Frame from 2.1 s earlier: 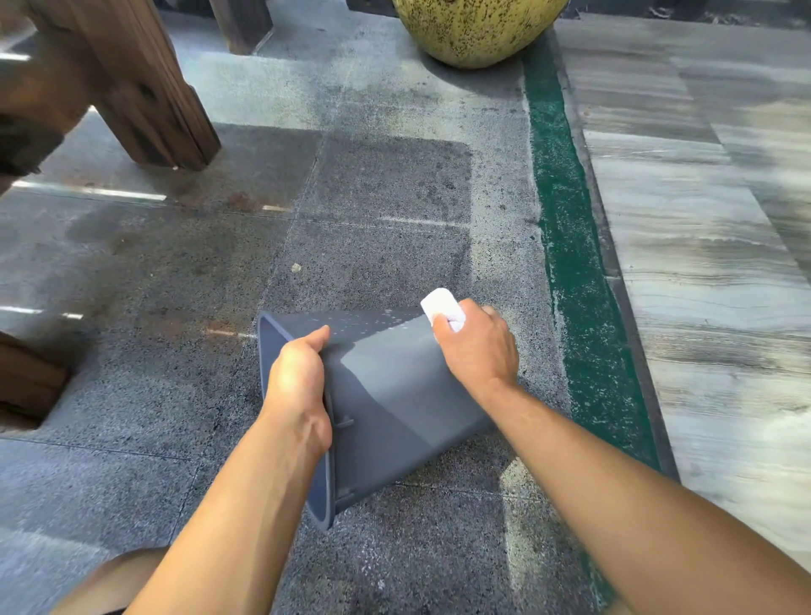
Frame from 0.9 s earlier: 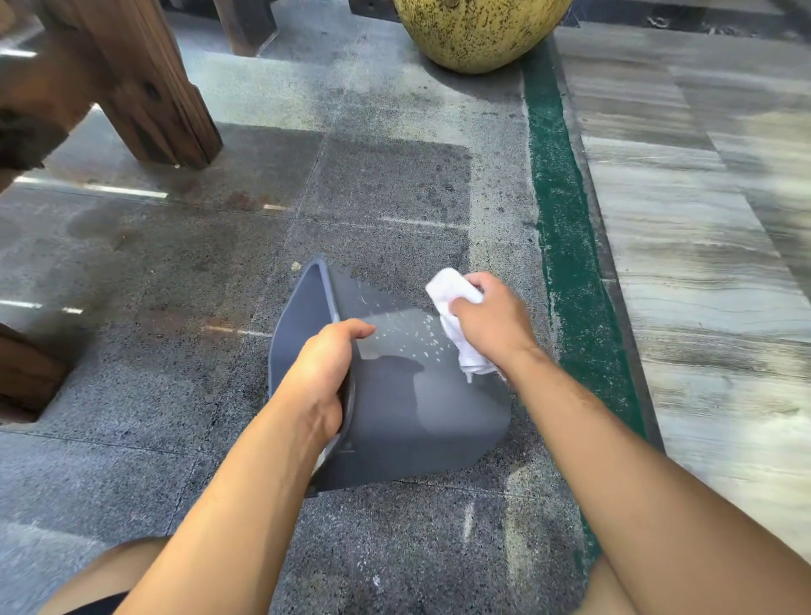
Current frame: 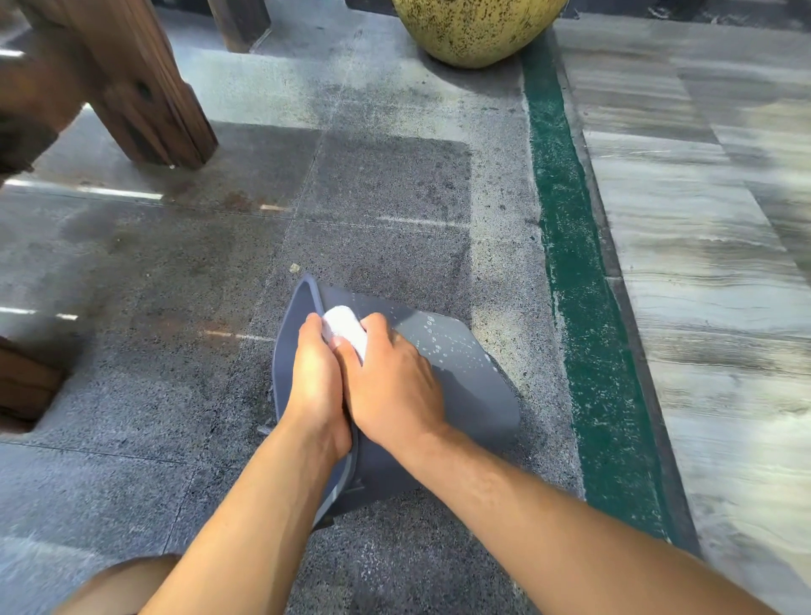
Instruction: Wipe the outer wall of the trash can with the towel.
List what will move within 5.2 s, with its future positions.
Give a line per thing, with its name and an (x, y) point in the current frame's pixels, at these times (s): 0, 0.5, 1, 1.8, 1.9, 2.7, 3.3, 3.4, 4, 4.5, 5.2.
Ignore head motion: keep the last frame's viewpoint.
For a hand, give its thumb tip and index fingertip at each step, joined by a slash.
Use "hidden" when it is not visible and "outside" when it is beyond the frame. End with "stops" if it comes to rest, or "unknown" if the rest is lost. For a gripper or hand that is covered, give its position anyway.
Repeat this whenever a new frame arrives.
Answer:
gray plastic trash can: (380, 406) (379, 408) (381, 409) (380, 404) (381, 404) (384, 400) (386, 394) (387, 389) (388, 423) (383, 422) (362, 430)
small white towel: (346, 332) (351, 339) (372, 337) (418, 341) (421, 340) (473, 346) (520, 404) (518, 387) (518, 282) (449, 313) (352, 348)
left hand: (322, 311)/(363, 333) (333, 327)/(360, 345) (353, 342)/(376, 348) (351, 363)/(363, 371) (349, 364)/(361, 373) (349, 368)/(358, 380) (350, 355)/(359, 354) (362, 365)/(371, 359) (363, 338)/(374, 355) (352, 321)/(388, 342) (340, 291)/(371, 335)
right hand: (340, 335)/(363, 338) (345, 343)/(372, 349) (370, 343)/(392, 345) (418, 346)/(433, 343) (420, 345)/(436, 343) (472, 348)/(485, 347) (519, 402)/(527, 403) (519, 371)/(529, 370) (515, 269)/(519, 258) (441, 287)/(450, 293) (341, 357)/(353, 347)

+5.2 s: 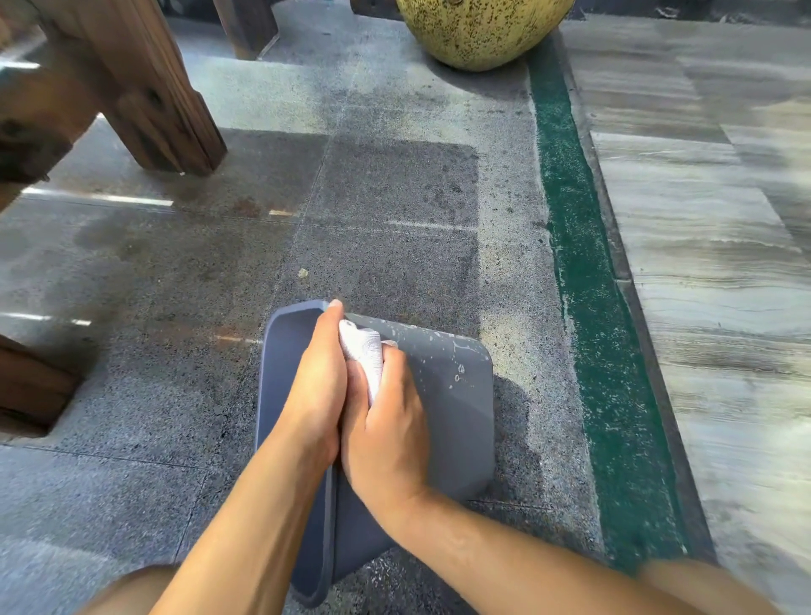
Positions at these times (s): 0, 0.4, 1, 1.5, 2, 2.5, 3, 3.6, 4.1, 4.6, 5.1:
gray plastic trash can: (374, 437) (375, 438) (379, 422) (379, 419) (376, 417) (374, 414) (366, 398) (364, 414) (351, 407) stops
small white towel: (364, 355) (386, 362) (440, 357) (487, 349) (506, 351) (505, 376) (510, 339) (416, 330) (354, 313) (353, 312) (372, 310)
left hand: (351, 298)/(382, 341) (348, 294)/(395, 356) (398, 357)/(388, 367) (393, 369)/(389, 363) (388, 368)/(386, 361) (379, 359)/(372, 357) (384, 354)/(380, 350) (330, 285)/(392, 324) (313, 287)/(371, 333) (305, 286)/(373, 323) (329, 286)/(365, 325)
right hand: (353, 365)/(365, 354) (377, 365)/(394, 351) (434, 355)/(446, 349) (486, 347)/(493, 351) (506, 339)/(506, 348) (503, 367)/(515, 378) (516, 319)/(519, 324) (414, 283)/(416, 295) (345, 304)/(356, 311) (344, 307)/(362, 310) (367, 307)/(381, 311)

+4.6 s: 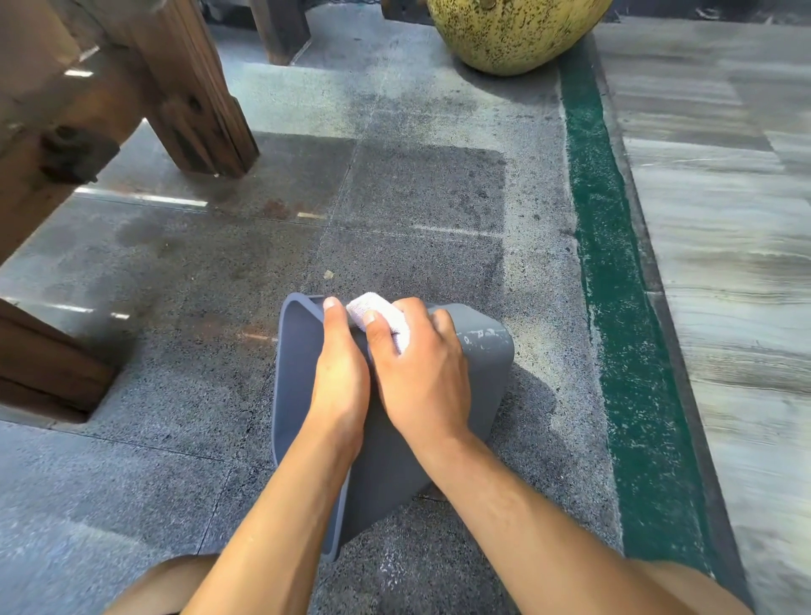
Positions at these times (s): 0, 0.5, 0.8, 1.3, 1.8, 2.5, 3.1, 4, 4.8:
gray plastic trash can: (378, 412) (375, 411) (375, 408) (371, 397) (371, 391) (376, 400) (392, 402) (409, 412) (464, 360)
small white towel: (383, 320) (401, 318) (412, 315) (435, 310) (475, 314) (515, 398) (502, 369) (494, 397) (583, 367)
left hand: (338, 293)/(401, 331) (362, 294)/(394, 333) (373, 308)/(384, 337) (368, 321)/(375, 341) (357, 321)/(372, 339) (350, 326)/(357, 336) (367, 308)/(371, 329) (339, 307)/(344, 349) (349, 419)/(350, 395)
right hand: (375, 314)/(392, 318) (396, 315)/(409, 319) (412, 311)/(423, 316) (436, 306)/(443, 314) (479, 308)/(482, 312) (514, 357)/(526, 372) (508, 351)/(492, 311) (460, 331)/(486, 354) (561, 299)/(573, 322)

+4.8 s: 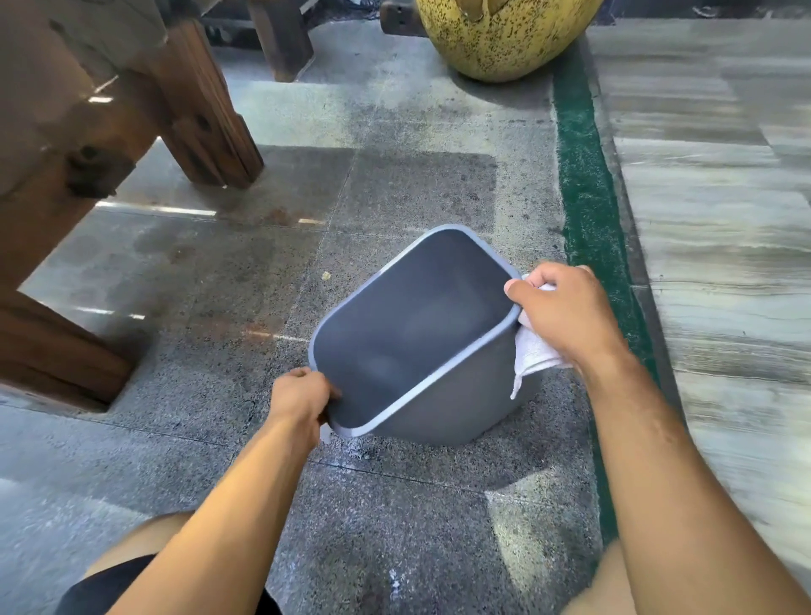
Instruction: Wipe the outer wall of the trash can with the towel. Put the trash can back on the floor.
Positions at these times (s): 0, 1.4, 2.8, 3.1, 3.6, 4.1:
gray plastic trash can: (424, 340) (233, 371) (189, 311) stops
small white towel: (532, 345) (359, 457) (104, 303) hidden hidden hidden
left hand: (332, 400)/(333, 378) (150, 343)/(163, 334) (58, 301)/outside unknown
right hand: (511, 284)/(523, 304) (319, 418)/(333, 433) (132, 284)/(193, 259) unknown

